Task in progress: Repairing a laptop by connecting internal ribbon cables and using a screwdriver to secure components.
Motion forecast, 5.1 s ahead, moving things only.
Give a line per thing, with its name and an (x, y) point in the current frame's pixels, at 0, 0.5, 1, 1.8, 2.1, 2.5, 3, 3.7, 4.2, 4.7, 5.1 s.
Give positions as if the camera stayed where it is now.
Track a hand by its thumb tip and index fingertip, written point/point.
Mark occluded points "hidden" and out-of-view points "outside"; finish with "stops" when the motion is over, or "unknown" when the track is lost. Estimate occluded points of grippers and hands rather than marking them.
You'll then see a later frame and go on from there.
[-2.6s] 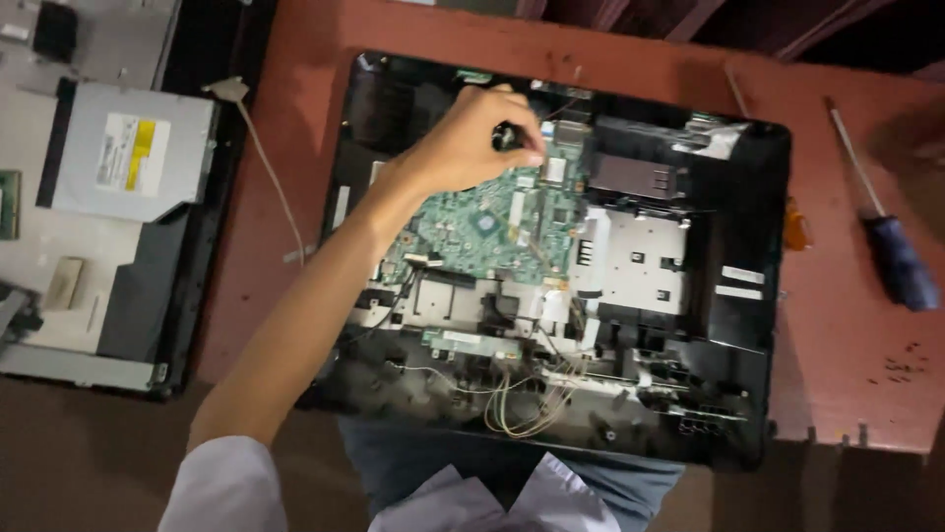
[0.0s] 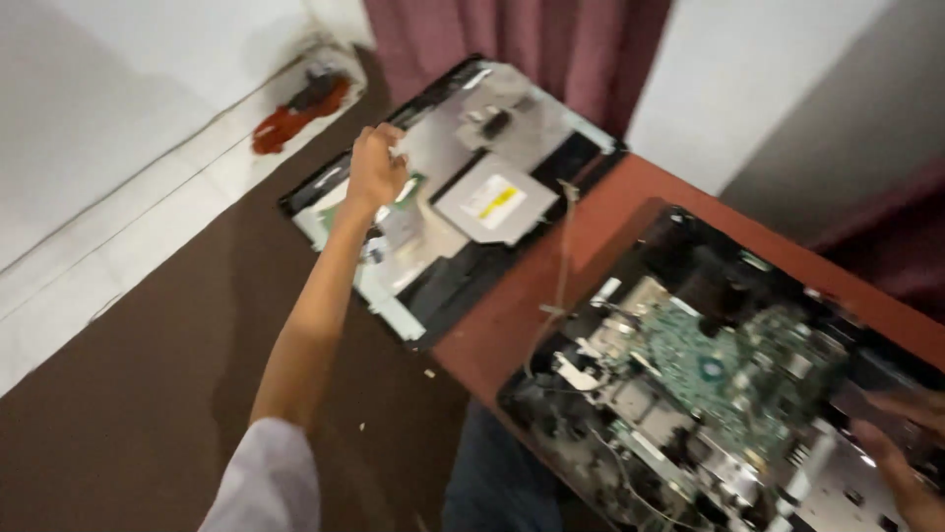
green RAM module: (405, 191) (405, 185) (746, 338) (738, 325) (674, 236) (513, 169) (708, 307) (728, 370) (720, 358) stops
left hand: (399, 155)/(403, 138) (413, 188)/(401, 171) (741, 364)/(766, 303) (730, 342)/(744, 336) (657, 270)/(658, 237) (505, 193)/(511, 171) (696, 326)/(711, 313) (717, 381)/(734, 369) (716, 378)/(725, 357) stops

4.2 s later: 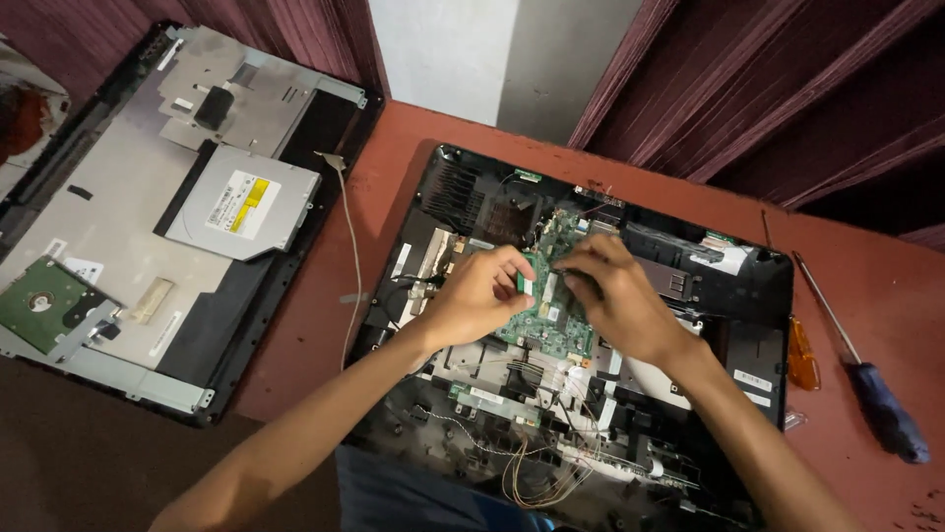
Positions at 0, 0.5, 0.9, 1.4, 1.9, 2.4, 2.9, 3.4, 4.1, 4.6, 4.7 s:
green RAM module: (527, 281) (529, 284) (528, 280) (532, 288) (547, 293) stops
left hand: (530, 300)/(532, 277) (528, 301)/(533, 278) (527, 300)/(530, 275) (528, 302)/(531, 277) (530, 316)/(547, 285) (539, 308)/(548, 269) (536, 301)/(546, 264) (534, 303)/(550, 265) (539, 296)/(560, 284) (534, 301)/(547, 286) (536, 301)/(547, 286)
right hand: (567, 279)/(558, 270) (563, 270)/(560, 273) (565, 263)/(563, 269) (572, 267)/(558, 284) (575, 291)/(572, 282) (587, 293)/(584, 283) (581, 293)/(585, 285) (577, 296)/(578, 282) stops

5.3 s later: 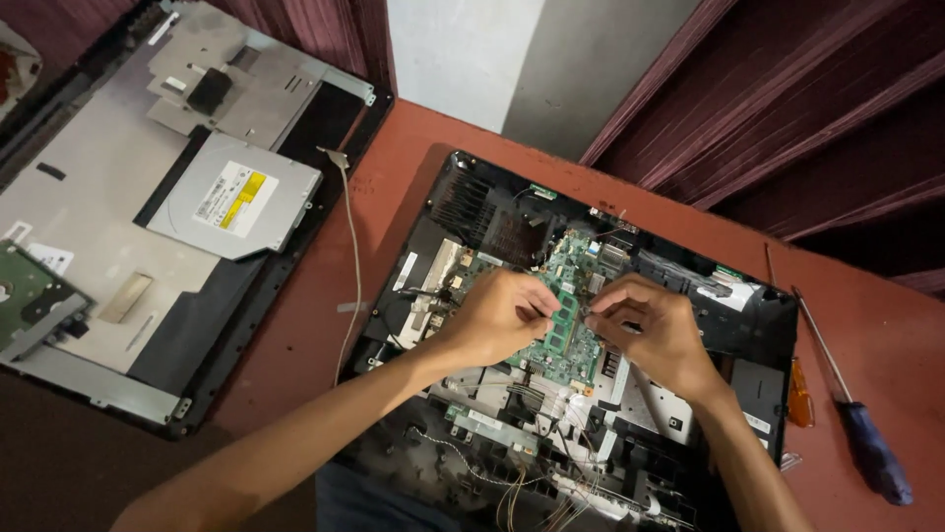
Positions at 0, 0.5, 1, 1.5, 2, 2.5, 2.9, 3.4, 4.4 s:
left hand: (547, 323)/(557, 306) (546, 327)/(554, 306) (550, 328)/(558, 304) (548, 335)/(549, 331) (540, 347)/(552, 327) (541, 345)/(552, 321) (535, 343)/(547, 331) (520, 347)/(517, 350) (526, 365)/(519, 363)

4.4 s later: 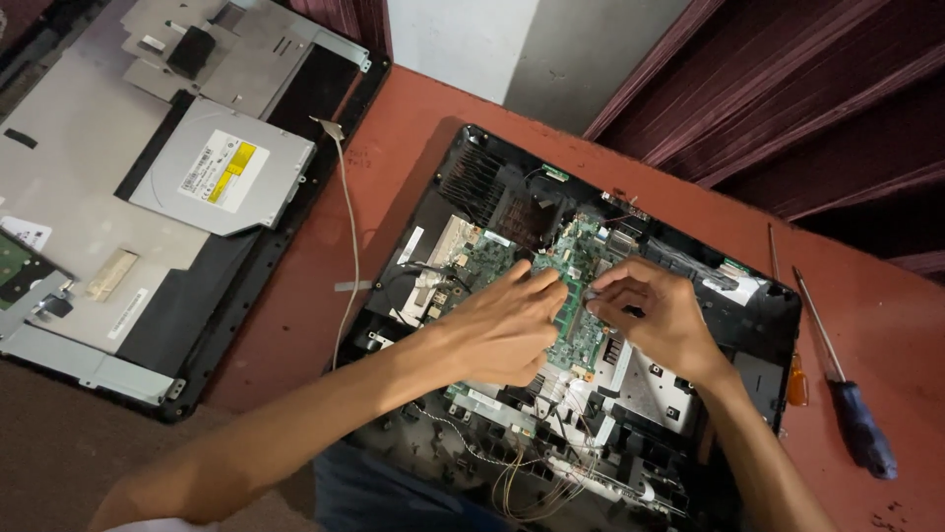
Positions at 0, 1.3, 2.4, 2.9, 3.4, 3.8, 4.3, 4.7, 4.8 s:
left hand: (528, 348)/(521, 346) (553, 334)/(574, 320) (580, 316)/(565, 288) (583, 311)/(564, 297) (594, 366)/(565, 302) (590, 332)/(585, 294) (575, 356)/(563, 306) (560, 314)/(560, 303) (563, 308)/(559, 301)
right hand: (593, 311)/(591, 285) (597, 310)/(593, 272) (567, 350)/(561, 341) (600, 290)/(590, 268) (594, 317)/(567, 274) (602, 317)/(595, 316) (609, 317)/(610, 320) stops

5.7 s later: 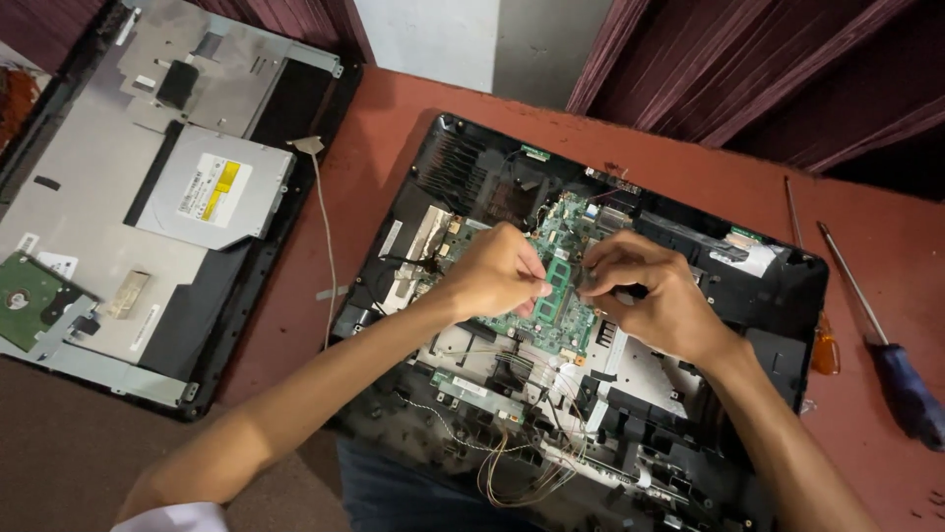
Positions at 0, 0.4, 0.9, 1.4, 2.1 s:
left hand: (540, 290)/(541, 284) (545, 291)/(542, 282) (548, 291)/(542, 281) (547, 300)/(536, 280) (532, 292)/(546, 252)
right hand: (588, 297)/(582, 299) (584, 296)/(575, 283) (579, 302)/(577, 269) (577, 303)/(571, 284) (590, 350)/(547, 317)

